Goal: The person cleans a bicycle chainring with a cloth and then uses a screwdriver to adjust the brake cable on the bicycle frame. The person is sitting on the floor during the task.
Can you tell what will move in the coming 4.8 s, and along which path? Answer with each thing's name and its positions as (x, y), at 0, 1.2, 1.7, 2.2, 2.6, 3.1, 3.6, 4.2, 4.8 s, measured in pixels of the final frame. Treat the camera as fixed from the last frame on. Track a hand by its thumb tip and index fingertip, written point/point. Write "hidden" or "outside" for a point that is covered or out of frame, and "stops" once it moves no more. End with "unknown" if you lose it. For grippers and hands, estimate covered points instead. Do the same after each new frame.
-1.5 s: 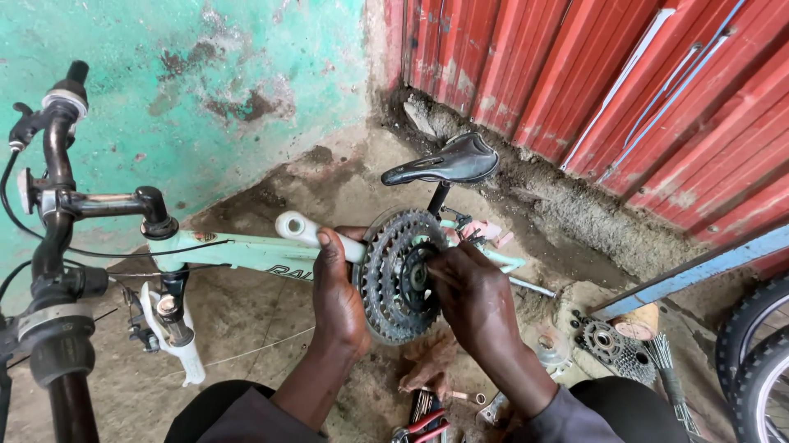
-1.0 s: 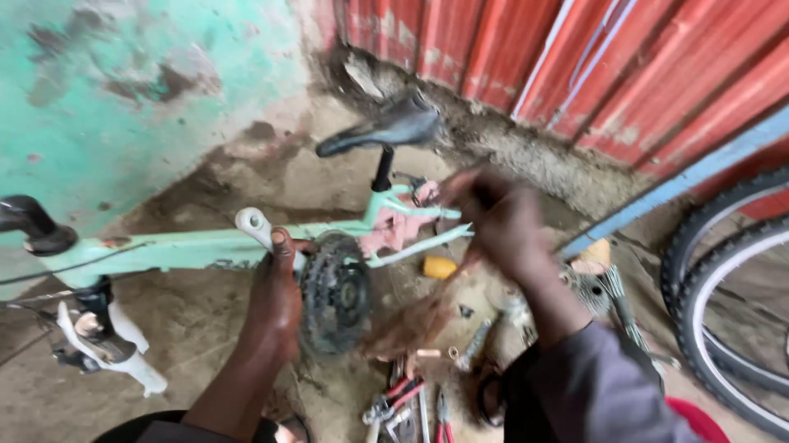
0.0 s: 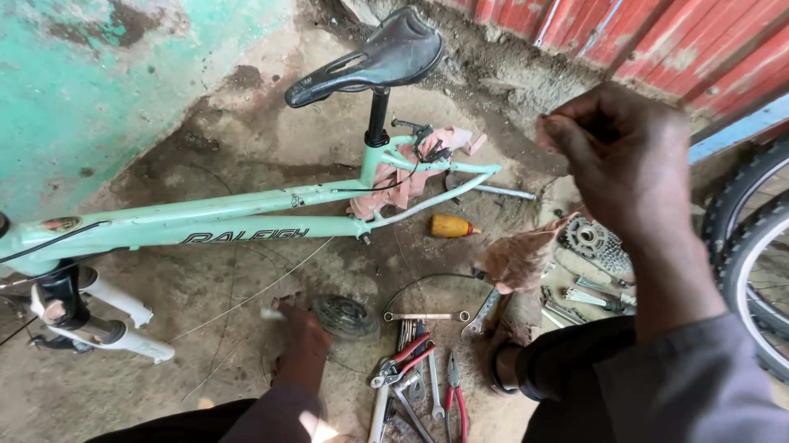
chainring with silver crank arm: (341, 316) (320, 291) stops
dirty brownish cloth rag: (520, 258) (511, 274) (507, 265) (503, 255) (492, 259) (384, 271) (422, 242) (401, 270) (406, 346)
thin loose metal cable: (229, 308) (229, 308) (229, 308) (229, 308) (208, 349) hidden hidden hidden hidden
left hand: (277, 305)/(298, 309) (366, 290)/(368, 288) (376, 276)/(379, 284) (369, 278)/(371, 278) (420, 242)/(425, 233) (362, 191)/(368, 208) (318, 244)/(343, 274) (343, 276)/(356, 281) (334, 304)/(333, 302)
right hand: (555, 120)/(559, 130) (538, 214)/(534, 175) unknown

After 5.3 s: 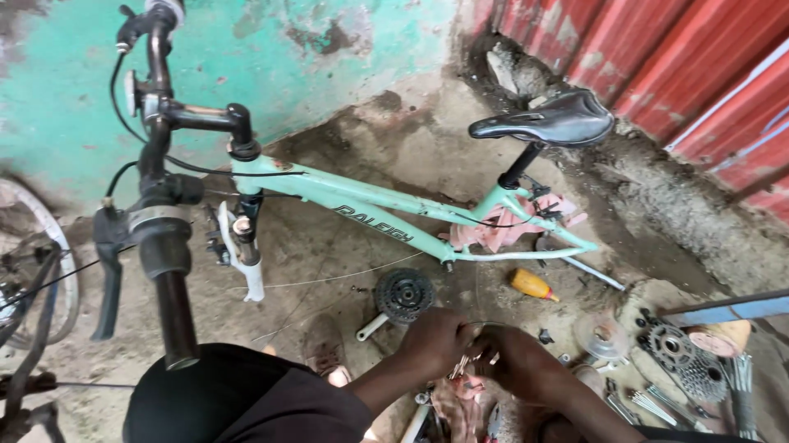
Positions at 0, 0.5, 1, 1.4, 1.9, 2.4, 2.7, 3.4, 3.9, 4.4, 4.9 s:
chainring with silver crank arm: (404, 295) (404, 295) (404, 295) (404, 295) (404, 295) (443, 304) (442, 323) (430, 311) stops
thin loose metal cable: (466, 335) (453, 339) (407, 268) (408, 280) (409, 283) (410, 286) (410, 288) (353, 244) (352, 248) (350, 253) (414, 235)
left hand: (467, 332)/(455, 337) (445, 328)/(430, 323) (396, 274)/(381, 263) (399, 297)/(393, 281) (408, 304)/(404, 289) (417, 333)/(413, 327) (419, 314)/(405, 304) (349, 259)/(340, 261) (409, 285)/(396, 290) (375, 247)/(362, 254) (350, 170)/(324, 202)
right hand: (476, 371)/(475, 361) (467, 344)/(473, 346) (429, 394)/(427, 390) (416, 344)/(410, 339) (424, 306)/(410, 311) (446, 332)/(438, 339) (444, 351)/(433, 352) (463, 316)/(456, 314) (333, 265)/(346, 256) (381, 261)/(375, 276) (583, 253)/(567, 254)

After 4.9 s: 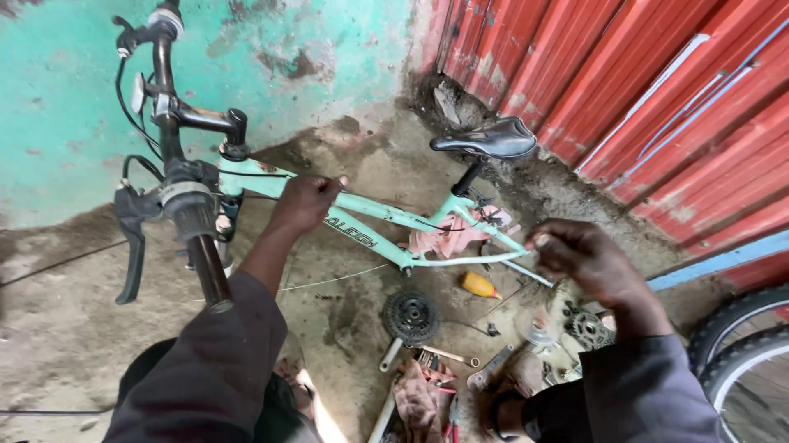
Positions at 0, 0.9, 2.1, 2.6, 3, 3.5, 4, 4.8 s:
dirty brownish cloth rag: (419, 400) (419, 400) (388, 334) (372, 269) (367, 286) (457, 297) (573, 254) (555, 275)
thin loose metal cable: (438, 219) (432, 265) (389, 250) (380, 235) (363, 233) (396, 238) (452, 243) (425, 195)
left hand: (344, 181)/(320, 210) (374, 239)/(350, 249) (384, 233)/(359, 241) (366, 237)/(368, 241) (353, 239)/(353, 247) (356, 217)/(353, 223) (382, 241)/(371, 247) (285, 159)/(282, 159)
right hand: (543, 243)/(531, 246) (498, 293)/(496, 287) (405, 319)/(398, 305) (386, 261)/(386, 255) (375, 251)/(374, 250) (483, 258)/(475, 261) (579, 252)/(571, 249) (589, 252)/(584, 245)

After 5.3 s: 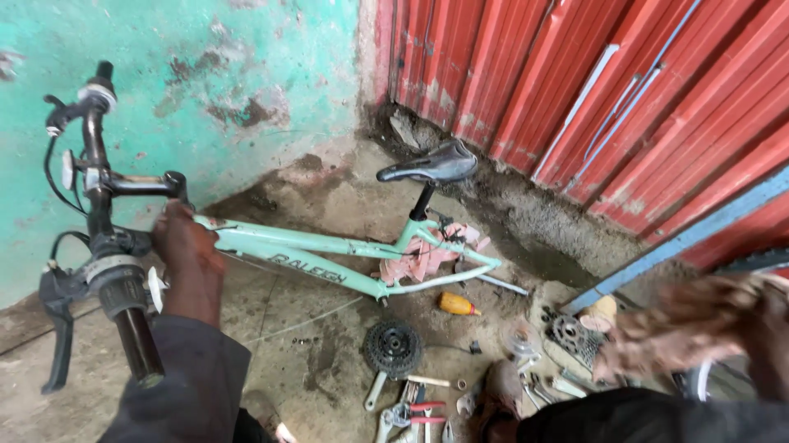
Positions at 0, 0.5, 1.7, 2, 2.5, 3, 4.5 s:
dirty brownish cloth rag: (678, 327) (419, 383) (277, 380) stops
thin loose metal cable: (265, 265) (360, 236) (398, 264) (373, 243) (418, 254) (315, 266) (320, 264)
left hand: (183, 210)/(180, 215) (345, 236)/(351, 252) (343, 273)/(336, 283) (324, 261)/(317, 274) (300, 266)/(295, 280) (304, 262)/(298, 286) (310, 263)/(309, 273)
right hand: (727, 295)/(728, 283) (475, 351)/(459, 344) (458, 252)/(461, 258) (437, 236)/(432, 241) (432, 264)/(436, 268) (323, 262)/(326, 265) (323, 282)/(329, 262)

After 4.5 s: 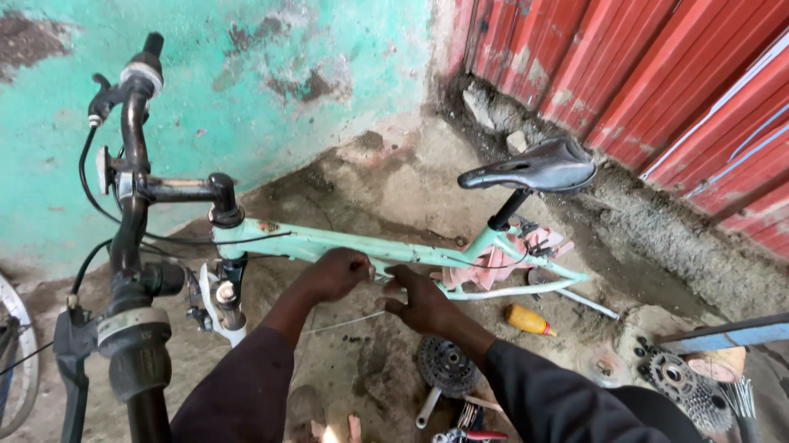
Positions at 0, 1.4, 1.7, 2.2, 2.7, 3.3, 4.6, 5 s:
thin loose metal cable: (377, 274) (369, 281) (373, 279) (385, 261) (377, 272) (372, 272) (406, 274) (414, 262)
left hand: (367, 273)/(365, 283) (363, 268)/(355, 288) (365, 267)/(364, 283) (365, 265)/(363, 268) (374, 263)/(369, 267) (367, 261)/(367, 270) (362, 278)/(373, 276) (368, 275)/(375, 276)
right hand: (381, 298)/(388, 273) (367, 290)/(377, 298) (376, 272)/(378, 270) (399, 259)/(401, 262) (382, 272)/(383, 281) (379, 278)/(378, 274) (443, 219)/(441, 242) (469, 241)/(470, 237)

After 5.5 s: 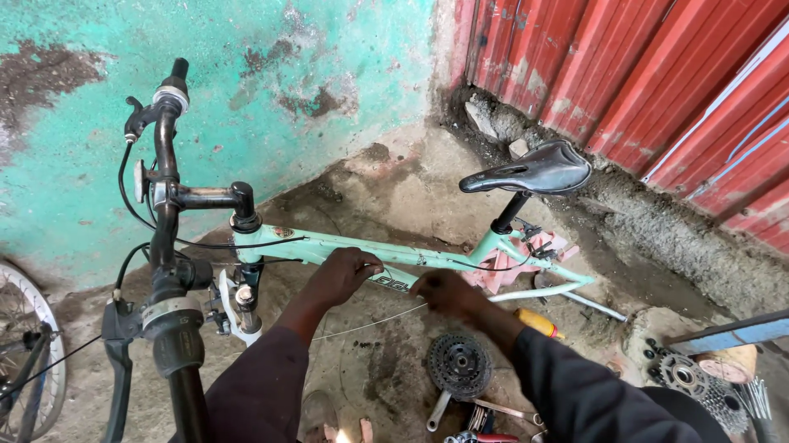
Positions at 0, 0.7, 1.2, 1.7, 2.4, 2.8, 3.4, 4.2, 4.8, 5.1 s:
thin loose metal cable: (397, 276) (418, 267) (431, 265) (384, 271) (387, 264) (387, 263) (375, 251) (368, 260) stops
left hand: (378, 266)/(380, 268) (366, 268)/(370, 271) (375, 270)/(381, 272) (379, 272)/(383, 272) (378, 279)/(373, 281) (374, 272)/(369, 276) (364, 252)/(372, 239) (360, 245)/(368, 242) (367, 245)/(371, 247) (364, 237)/(364, 243)
right hand: (417, 292)/(416, 296) (545, 233)/(545, 239) (543, 265)/(536, 264) (392, 276)/(391, 278) (402, 259)/(403, 268) (404, 260)/(405, 264) (406, 249)/(404, 244) (383, 270)/(379, 268) (388, 255)/(386, 250) (381, 260)/(374, 260)

